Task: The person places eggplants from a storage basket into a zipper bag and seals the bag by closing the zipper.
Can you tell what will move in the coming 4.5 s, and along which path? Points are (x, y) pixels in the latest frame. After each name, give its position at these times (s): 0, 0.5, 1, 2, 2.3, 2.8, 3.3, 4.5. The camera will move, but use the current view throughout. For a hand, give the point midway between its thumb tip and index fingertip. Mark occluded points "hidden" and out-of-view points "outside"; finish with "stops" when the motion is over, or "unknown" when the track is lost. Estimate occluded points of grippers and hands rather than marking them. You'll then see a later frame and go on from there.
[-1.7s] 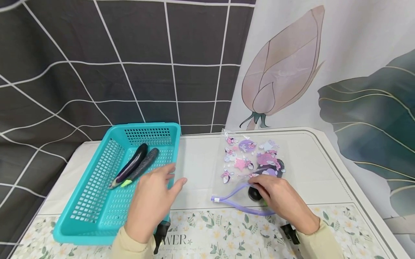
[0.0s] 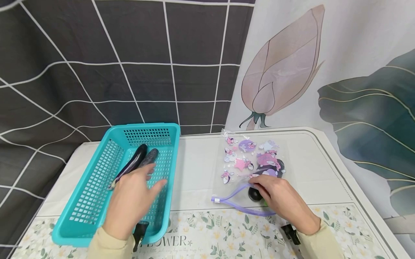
left hand: (161, 172) (155, 172) (151, 173) (138, 177) (132, 179) (126, 174) (123, 178) (122, 182)

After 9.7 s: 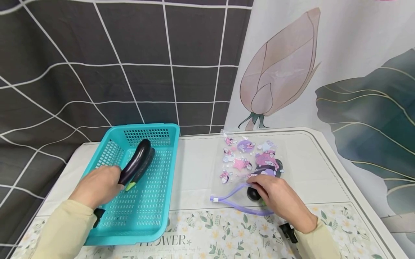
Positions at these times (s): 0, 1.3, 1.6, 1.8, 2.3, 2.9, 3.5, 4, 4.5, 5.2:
glossy dark purple eggplant: (130, 169) (137, 174) (139, 176) (142, 176) (147, 179) (154, 184) (164, 190) (173, 193) (181, 195) (192, 201)
left hand: (121, 187) (131, 189) (134, 189) (136, 188) (141, 190) (149, 196) (160, 202) (169, 203) (177, 207) (187, 215)

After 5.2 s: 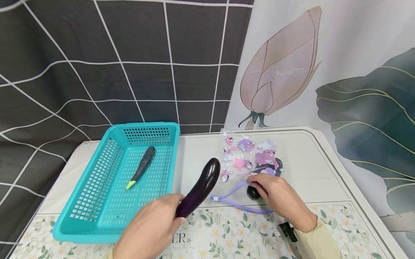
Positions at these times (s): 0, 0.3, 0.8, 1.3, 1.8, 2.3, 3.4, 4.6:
glossy dark purple eggplant: (192, 199) (195, 200) (202, 203) (208, 210) (210, 214) (213, 215) (219, 222) (226, 219)
left hand: (188, 213) (191, 214) (195, 217) (200, 227) (202, 230) (204, 232) (208, 242) (217, 242)

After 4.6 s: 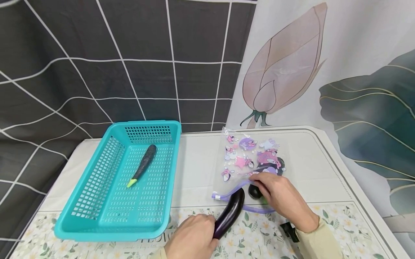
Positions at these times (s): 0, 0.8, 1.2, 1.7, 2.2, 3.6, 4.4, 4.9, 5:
glossy dark purple eggplant: (227, 219) (229, 214) (230, 212) (230, 210) (231, 208) (236, 202) (239, 198) stops
left hand: (218, 241) (221, 237) (222, 234) (224, 232) (227, 226) (230, 222) (231, 220) stops

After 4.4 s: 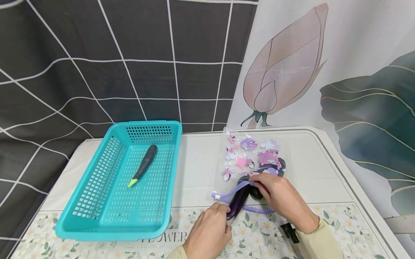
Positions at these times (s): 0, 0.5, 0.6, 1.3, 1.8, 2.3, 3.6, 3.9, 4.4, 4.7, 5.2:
glossy dark purple eggplant: (239, 198) (240, 196) (240, 196) (241, 194) (243, 192) (245, 190) (249, 182) (250, 179) (252, 174) stops
left hand: (231, 221) (233, 219) (233, 219) (236, 216) (239, 213) (240, 209) (242, 202) (244, 199) (247, 194) stops

